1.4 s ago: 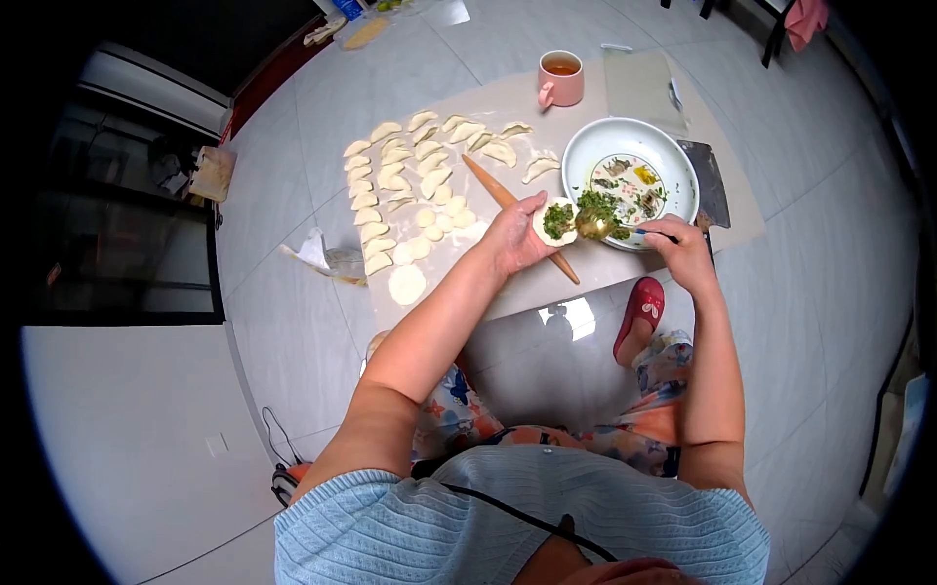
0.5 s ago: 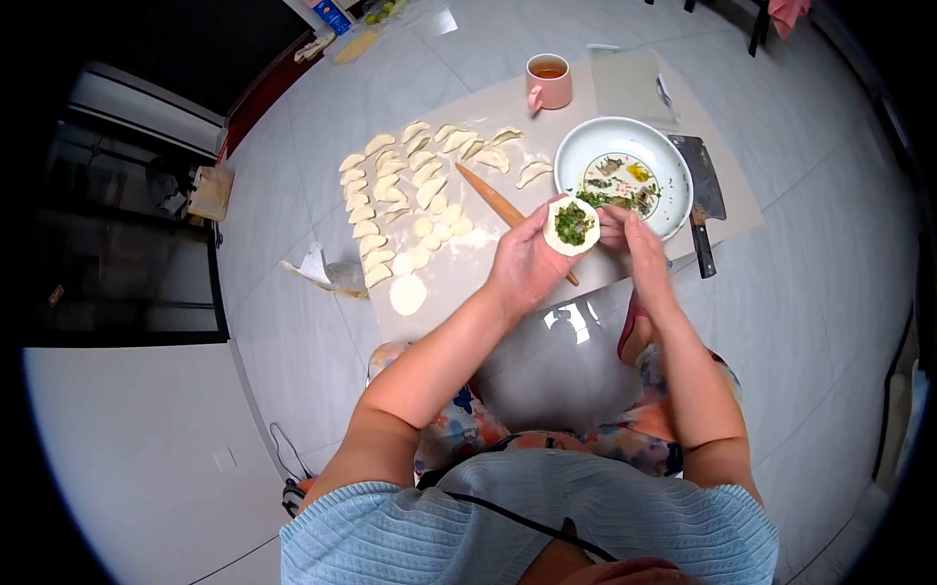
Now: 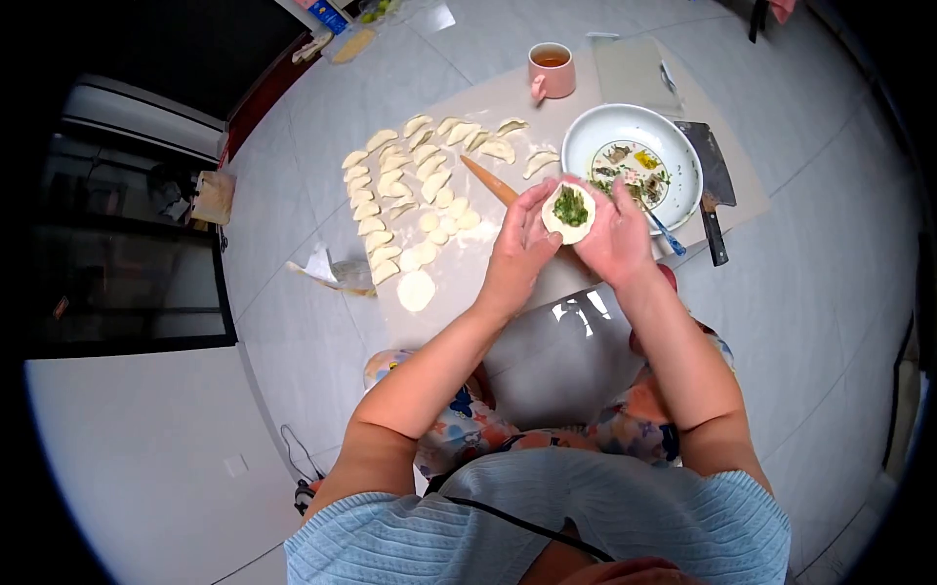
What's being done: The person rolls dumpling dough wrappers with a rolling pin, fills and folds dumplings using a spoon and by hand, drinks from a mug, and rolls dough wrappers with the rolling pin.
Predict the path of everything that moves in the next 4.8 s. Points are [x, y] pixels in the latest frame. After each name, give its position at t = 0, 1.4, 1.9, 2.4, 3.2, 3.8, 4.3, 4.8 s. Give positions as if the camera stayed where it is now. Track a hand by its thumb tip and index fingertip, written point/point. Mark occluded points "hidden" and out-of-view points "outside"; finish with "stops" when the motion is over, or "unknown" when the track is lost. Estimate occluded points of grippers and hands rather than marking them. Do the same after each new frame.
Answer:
dumpling with green filling: [568, 212] [539, 226] [536, 233] [544, 233] [540, 212] [536, 220] [541, 224] [543, 230]
left hand: [564, 238]/[551, 182] [516, 219]/[515, 216] [513, 227]/[520, 216] [524, 234]/[530, 225] [516, 218]/[519, 202] [522, 219]/[522, 199] [518, 219]/[521, 203] [530, 225]/[543, 209]
right hand: [619, 177]/[565, 177] [528, 228]/[518, 210] [525, 237]/[523, 189] [524, 238]/[525, 188] [531, 222]/[527, 203] [521, 231]/[516, 217] [525, 232]/[518, 216] [526, 239]/[512, 221]

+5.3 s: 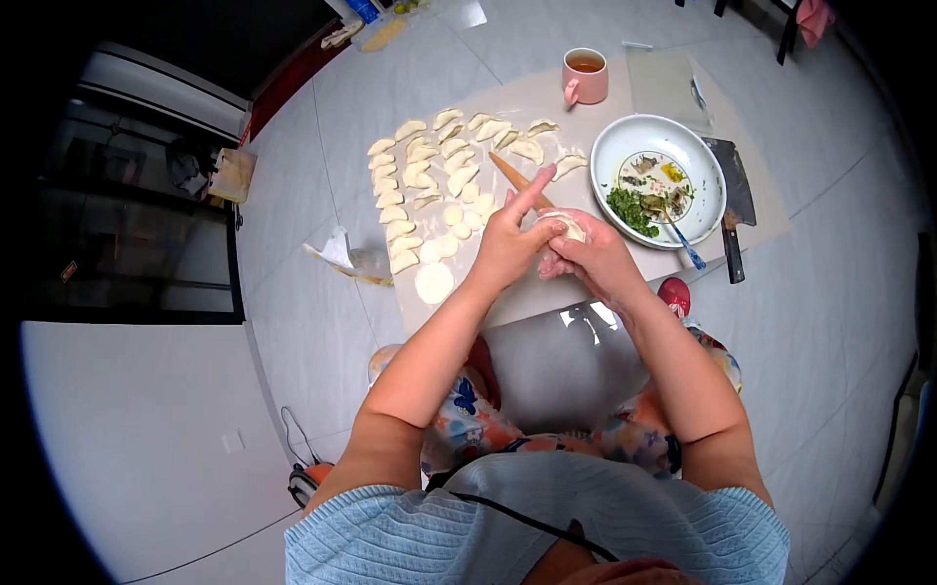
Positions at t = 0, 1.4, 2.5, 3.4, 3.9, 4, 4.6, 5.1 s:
wooden rolling pin: [521, 183] [521, 183] [521, 183] [521, 183] [521, 183] [521, 183] [559, 212] [565, 222]
dumpling with green filling: [567, 228] [563, 213] [557, 220] [556, 242] [555, 255] [554, 255] [483, 181] [493, 147]
left hand: [555, 217]/[565, 195] [563, 226]/[560, 201] [568, 230]/[565, 201] [552, 217]/[557, 211] [560, 227]/[570, 228] [558, 224]/[565, 219] [489, 175]/[485, 170] [485, 147]/[484, 140]
right hand: [554, 237]/[541, 220] [571, 218]/[570, 193] [570, 224]/[562, 210] [549, 237]/[539, 221] [539, 254]/[542, 257] [540, 255]/[545, 258] [571, 244]/[575, 211] [586, 270]/[587, 244]

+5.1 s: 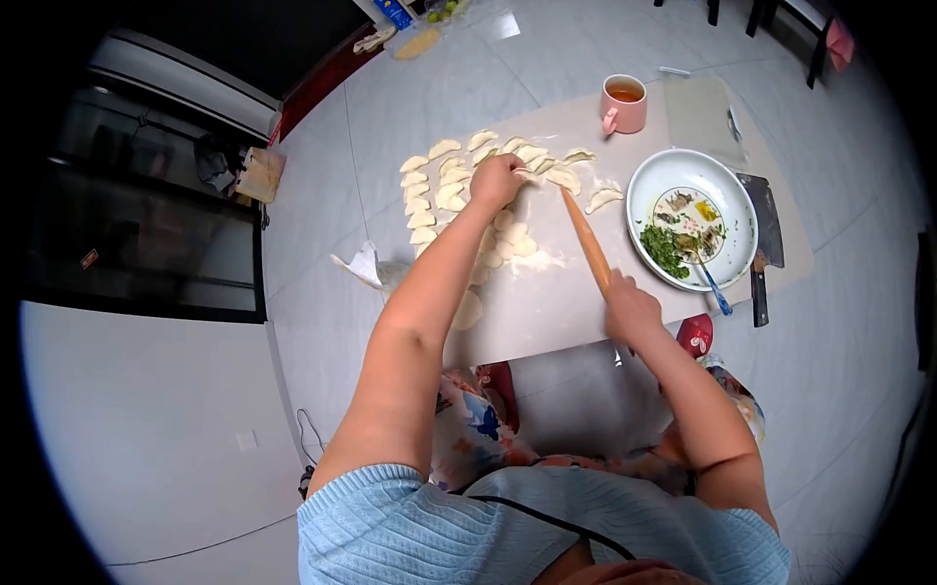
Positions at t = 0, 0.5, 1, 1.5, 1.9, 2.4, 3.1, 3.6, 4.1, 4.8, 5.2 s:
metal spoon with blue handle: [707, 273] [707, 273] [707, 273] [707, 273] [705, 272] [699, 255] [688, 269] [696, 250] [678, 269] [730, 229] [699, 232]
wooden rolling pin: [600, 266] [607, 272] [613, 276] [621, 292] stops
round dumpling wrapper: [467, 310] [467, 310] [469, 311] [472, 312] [474, 315] [547, 276] [625, 269] [659, 253] [656, 271] [637, 257] [623, 263]
left hand: [521, 176]/[520, 168] [517, 185]/[524, 177] [518, 250]/[518, 242] [463, 304]/[449, 299] [459, 303]/[451, 299] [518, 251]/[531, 245] [612, 259]/[620, 247] [639, 227]/[656, 226] [640, 228]/[665, 239] [613, 222]/[639, 229] [600, 228]/[622, 234]
right hand: [615, 309]/[618, 282] [631, 318]/[631, 277] [631, 314]/[632, 273] [643, 302]/[650, 286] [723, 299]/[730, 277] [722, 281]/[716, 274] [709, 289]/[702, 294] [718, 276]/[703, 271] [705, 284]/[697, 275] [742, 254]/[744, 248] [714, 255]/[711, 252]

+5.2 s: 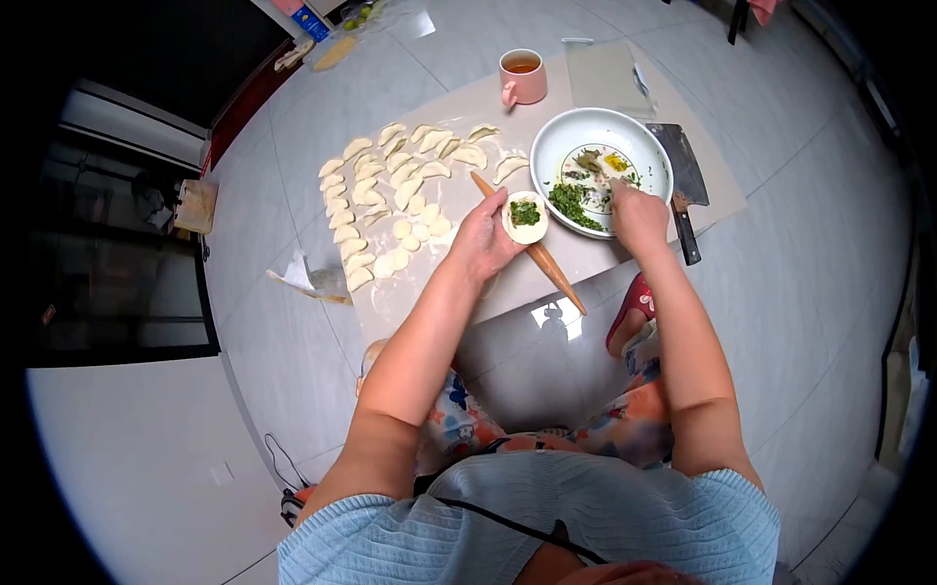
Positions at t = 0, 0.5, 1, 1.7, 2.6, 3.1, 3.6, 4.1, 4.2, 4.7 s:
metal spoon with blue handle: [608, 181] [618, 192] [607, 212] [596, 203] [626, 216] stops
round dumpling wrapper: [524, 216] [545, 270] [547, 272] [538, 230] [535, 243] [556, 249] [518, 243] [503, 252] [500, 252] [509, 255]
left hand: [502, 191]/[526, 194] [526, 239]/[552, 248] [532, 245]/[558, 253] [513, 206]/[538, 207] [514, 216]/[537, 219] [540, 239]/[541, 217] [508, 262]/[505, 255] [485, 254]/[481, 246] [486, 254]/[482, 245] [490, 257]/[492, 250]
right hand: [626, 199]/[623, 198] [641, 212]/[631, 198] [633, 225]/[629, 228] [626, 221]/[612, 214] [648, 229]/[653, 222] [592, 205]/[540, 216] [543, 203]/[502, 219] [492, 261]/[477, 246] [492, 262]/[478, 248] [496, 267]/[481, 251]

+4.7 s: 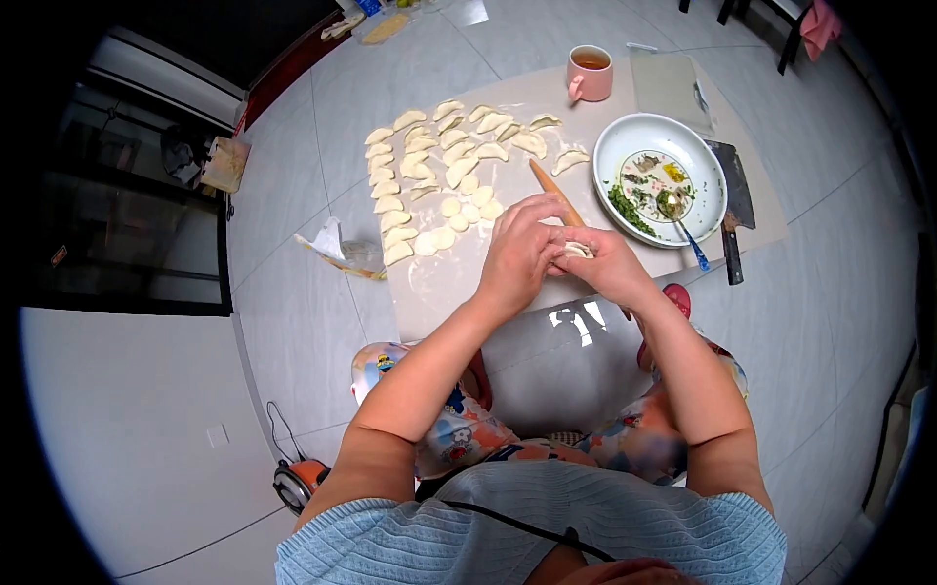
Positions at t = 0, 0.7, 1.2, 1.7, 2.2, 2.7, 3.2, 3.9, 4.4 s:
round dumpling wrapper: [574, 247] [573, 243] [572, 226] [572, 233] [575, 244] [565, 233] [556, 218] [558, 225] [559, 236]
left hand: [554, 246]/[559, 239] [570, 244]/[576, 229] [549, 229]/[555, 214] [551, 229]/[554, 223] [556, 238]/[559, 237] [547, 228]/[554, 218] [550, 226]/[548, 204] [561, 232]/[563, 215] [566, 242]/[567, 217]
right hand: [559, 258]/[543, 239] [555, 257]/[550, 251] [558, 235]/[551, 222] [556, 241]/[550, 238] [554, 252]/[545, 251] [555, 241]/[547, 227] [566, 226]/[561, 207] [571, 229]/[565, 213] [567, 238]/[564, 224]

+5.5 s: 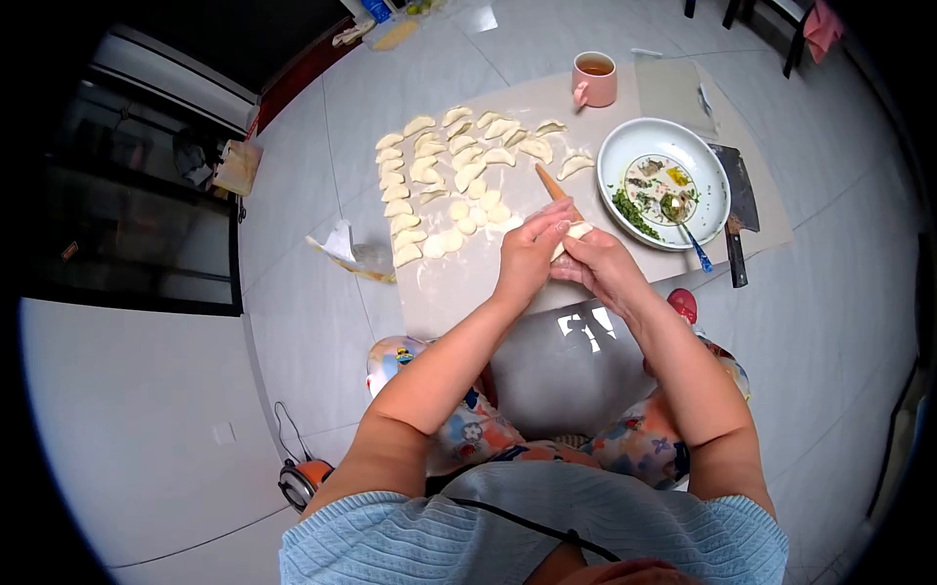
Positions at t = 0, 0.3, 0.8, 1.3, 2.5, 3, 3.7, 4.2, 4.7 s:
wooden rolling pin: [558, 195] [558, 195] [581, 227] [597, 239] [627, 232] [624, 237] [557, 282] [542, 275] [544, 277]
round dumpling wrapper: [571, 238] [567, 254] [526, 211] [523, 170] stops
small dough disc: [499, 214] [499, 214] [499, 214] [499, 214] [499, 214] [499, 214] [499, 214] [499, 214] [536, 257]
left hand: [561, 224]/[571, 210] [569, 234]/[576, 225] [528, 194]/[534, 197] [486, 210]/[490, 202] [568, 247]/[553, 211] [519, 196]/[518, 187] [502, 267]/[483, 239] [492, 262]/[467, 233] [530, 255]/[527, 242]
right hand: [565, 238]/[552, 235] [560, 242]/[550, 243] [584, 249]/[596, 236] [598, 261]/[607, 238] [622, 263]/[633, 226] [622, 257]/[630, 224] [572, 294]/[560, 271] [556, 275]/[560, 229] [575, 283]/[569, 260]

